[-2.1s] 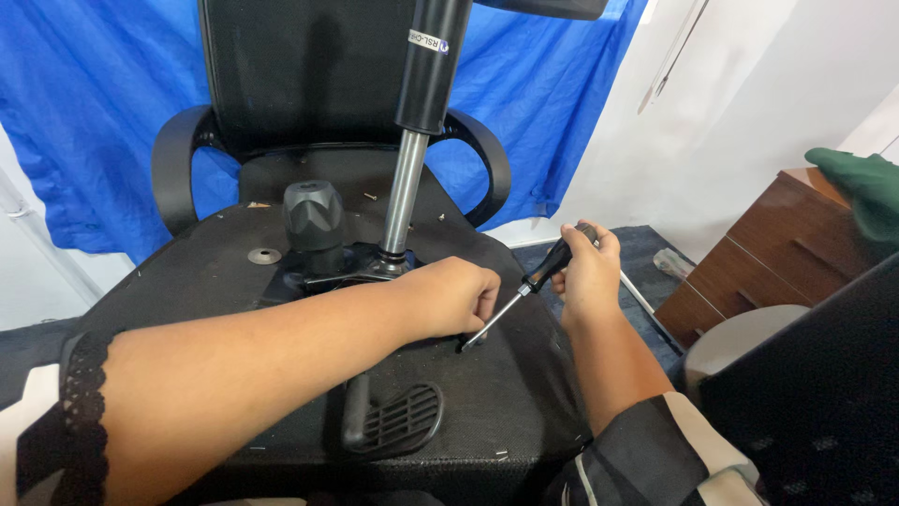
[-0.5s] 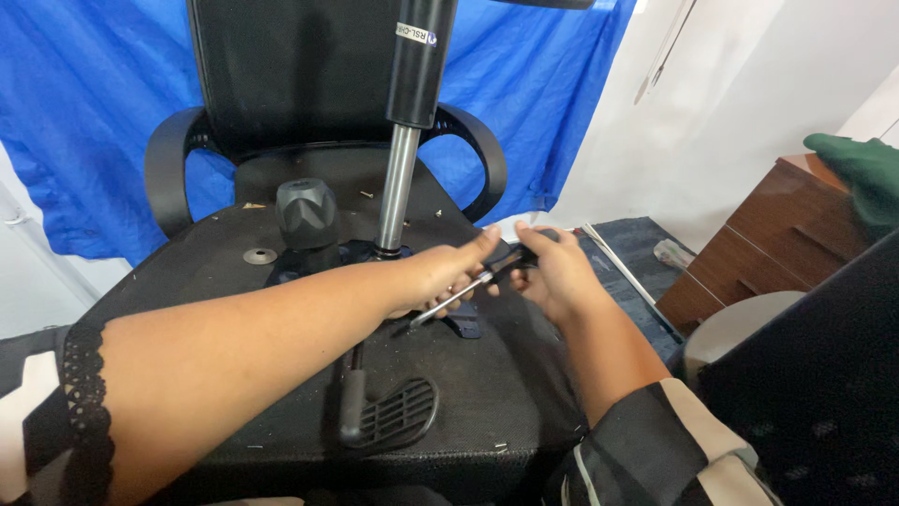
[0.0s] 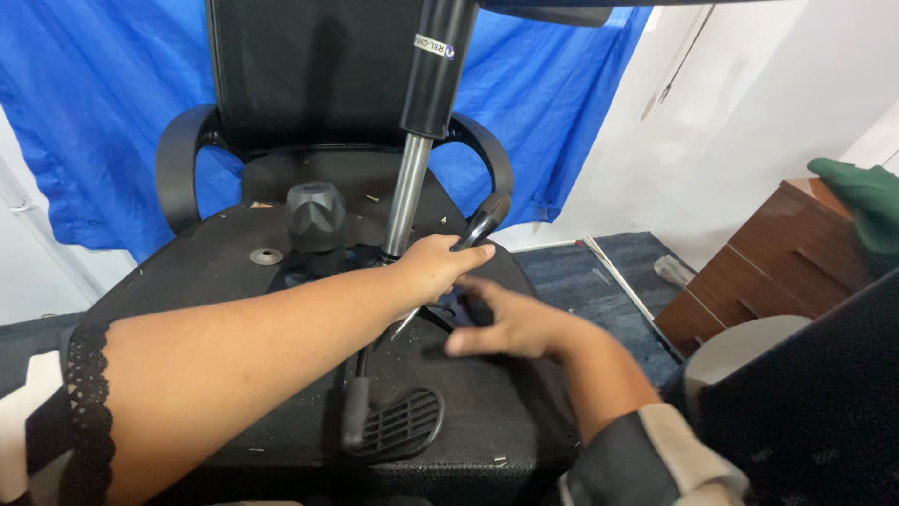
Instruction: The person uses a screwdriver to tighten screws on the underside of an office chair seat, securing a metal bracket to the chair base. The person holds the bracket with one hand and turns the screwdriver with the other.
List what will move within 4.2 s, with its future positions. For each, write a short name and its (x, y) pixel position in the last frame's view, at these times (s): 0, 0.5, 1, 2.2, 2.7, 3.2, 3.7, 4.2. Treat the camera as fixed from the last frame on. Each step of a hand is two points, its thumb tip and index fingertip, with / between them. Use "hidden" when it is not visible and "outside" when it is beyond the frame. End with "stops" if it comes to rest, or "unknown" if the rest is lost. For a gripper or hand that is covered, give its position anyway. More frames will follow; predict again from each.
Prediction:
black-handled screwdriver: (457, 249) (461, 310) (449, 295) (486, 262) (566, 263) (563, 273) stops
left hand: (491, 250)/(477, 270) (476, 345)/(466, 334) (466, 319)/(452, 323) (511, 284)/(501, 285) (488, 343)/(468, 313) (475, 345)/(467, 332) (477, 353)/(463, 315) (468, 357)/(439, 315)
right hand: (452, 348)/(462, 281) (445, 342)/(449, 295) (463, 343)/(466, 313) (531, 233)/(481, 252) (607, 215)/(582, 240) (607, 225)/(586, 249) stops

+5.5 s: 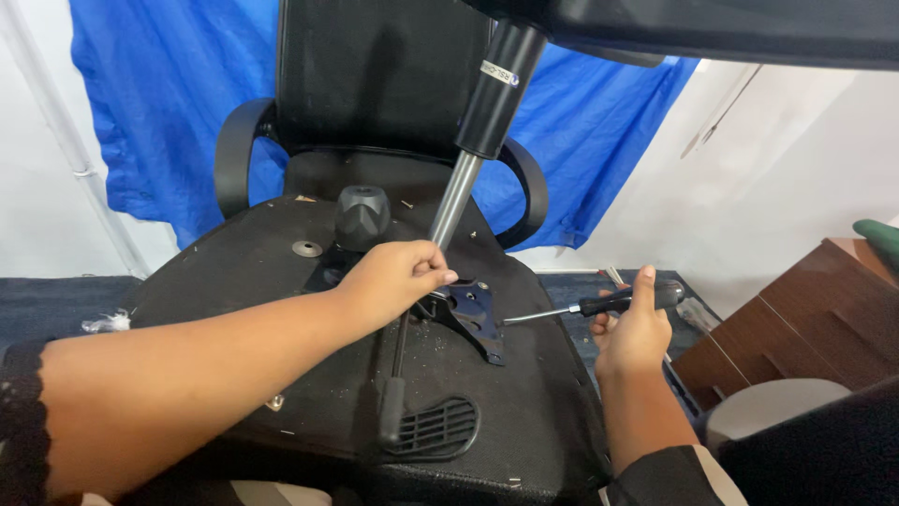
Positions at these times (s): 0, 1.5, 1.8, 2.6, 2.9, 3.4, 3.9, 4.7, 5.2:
black-handled screwdriver: (596, 305) (595, 324) (594, 332) (594, 336) (599, 334) (600, 318) (600, 319) (583, 311) (580, 305)
left hand: (454, 279)/(439, 282) (472, 334)/(474, 326) (470, 334)/(469, 328) (480, 364)/(465, 329) (474, 361)/(464, 330) (469, 350)/(464, 332) stops
right hand: (653, 269)/(625, 289) (614, 289)/(611, 308) (613, 300)/(610, 318) (613, 306)/(613, 322) (617, 300)/(618, 317) (624, 280)/(632, 293) (623, 284)/(631, 293) (604, 266)/(616, 278) (631, 247)/(624, 246)

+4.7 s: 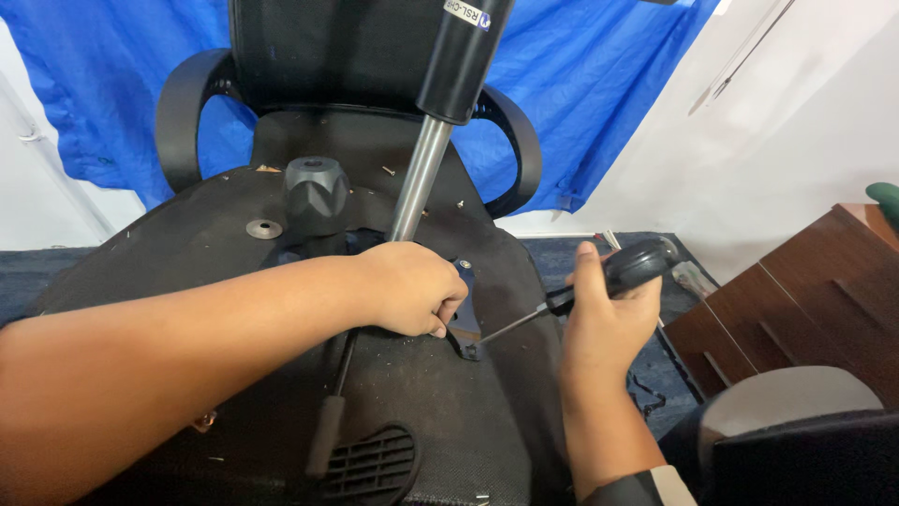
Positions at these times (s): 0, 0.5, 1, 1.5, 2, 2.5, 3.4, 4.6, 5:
black-handled screwdriver: (562, 299) (555, 298) (577, 374) (595, 392) (597, 368) (647, 365) (644, 365) (474, 254) (376, 249)
left hand: (436, 336)/(430, 321) (434, 338)/(430, 322) (433, 335)/(434, 322) (440, 344)/(445, 332) (447, 349)/(471, 350) (455, 351)/(481, 358) (493, 377)/(466, 361) (333, 333)/(338, 310) (323, 319)/(338, 311)
right hand: (586, 249)/(600, 262) (615, 230)/(608, 228) (697, 320)/(634, 352) (711, 350)/(663, 381) (719, 337)/(688, 352) (808, 315)/(737, 332) (770, 311)/(723, 328) (499, 244)/(590, 147) (400, 218)/(488, 141)

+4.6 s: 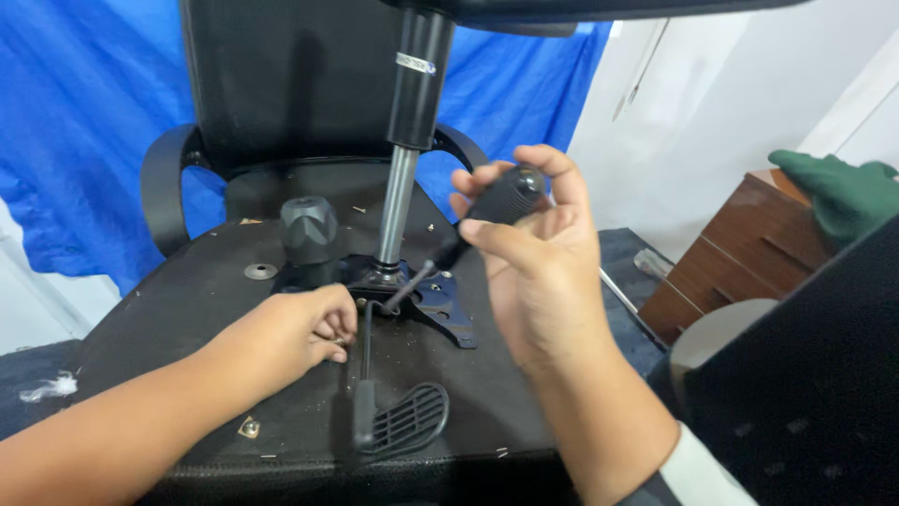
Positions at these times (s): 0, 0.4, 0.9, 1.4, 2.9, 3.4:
black-handled screwdriver: (455, 245) (379, 256) (360, 216) (262, 196) (260, 219) (259, 216)
left hand: (343, 353)/(344, 333) (332, 343)/(343, 334) (314, 349)/(336, 316) (247, 353)/(270, 327) (264, 339)/(265, 330) (268, 338)/(264, 319)
right hand: (472, 232)/(521, 151) (394, 227)/(448, 161) (389, 169)/(448, 129) (250, 140)/(294, 100) (240, 205)/(286, 120) (243, 216)/(293, 128)

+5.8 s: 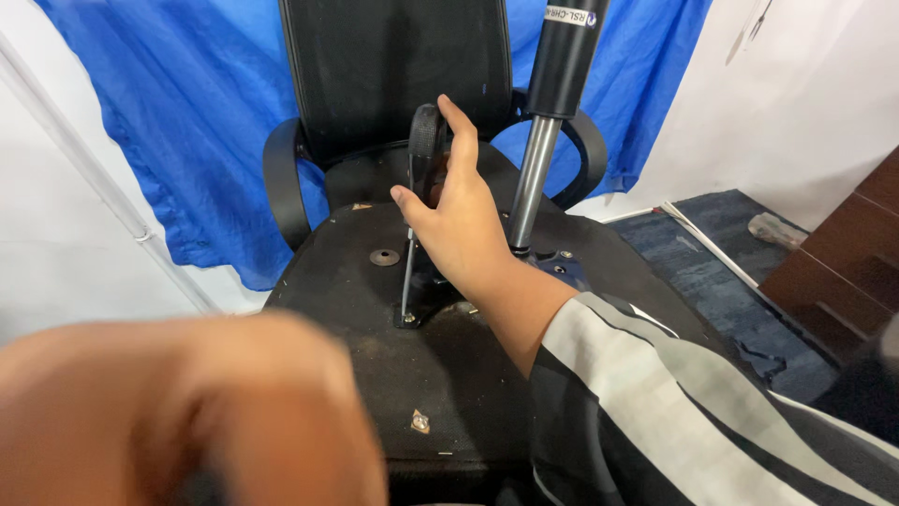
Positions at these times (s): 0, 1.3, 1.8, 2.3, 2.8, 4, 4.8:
black-handled screwdriver: (417, 204) (409, 198) (409, 196) (412, 195) (416, 192) (412, 193) (396, 195)
left hand: (128, 422)/(224, 505) (413, 309)/(410, 298) (416, 310)/(411, 298) (414, 313)/(408, 299) (417, 315)/(407, 301) (418, 315)/(413, 308) (417, 315)/(410, 311)
right hand: (399, 192)/(449, 96) (394, 186)/(436, 91) (392, 185)/(431, 86) (393, 198)/(430, 84) (405, 194)/(443, 85) (397, 190)/(440, 91) (381, 209)/(407, 126)

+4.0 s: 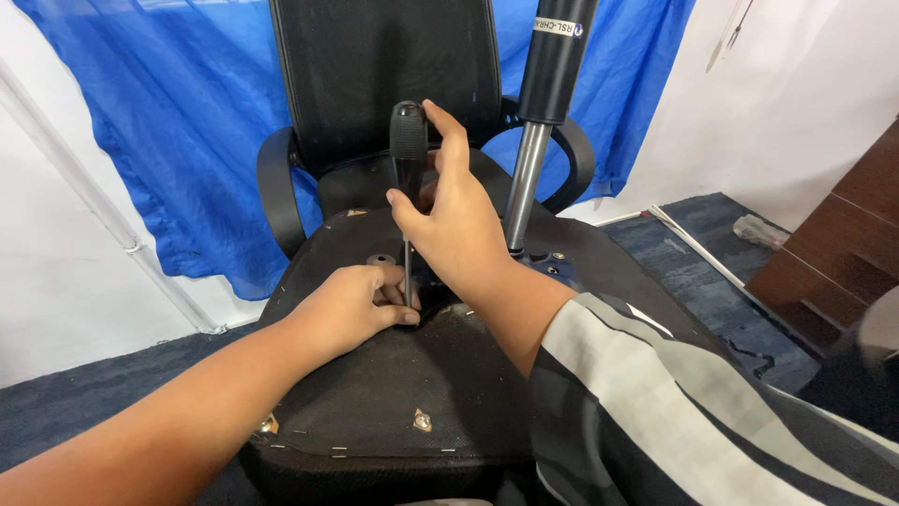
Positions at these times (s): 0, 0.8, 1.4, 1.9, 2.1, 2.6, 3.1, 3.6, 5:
left hand: (412, 322)/(407, 314) (411, 321)/(404, 318) (414, 322)/(405, 308) (413, 320)/(408, 313) (411, 320)/(410, 316) (412, 324)/(413, 318) (411, 287)/(411, 270) (370, 203)/(404, 212) (416, 270)/(417, 246)
right hand: (393, 198)/(435, 103) (377, 216)/(403, 136) (389, 215)/(443, 106) (384, 182)/(415, 88) (392, 196)/(416, 104) (394, 202)/(424, 85) (396, 207)/(429, 90) (372, 191)/(407, 88) (379, 195)/(398, 175)

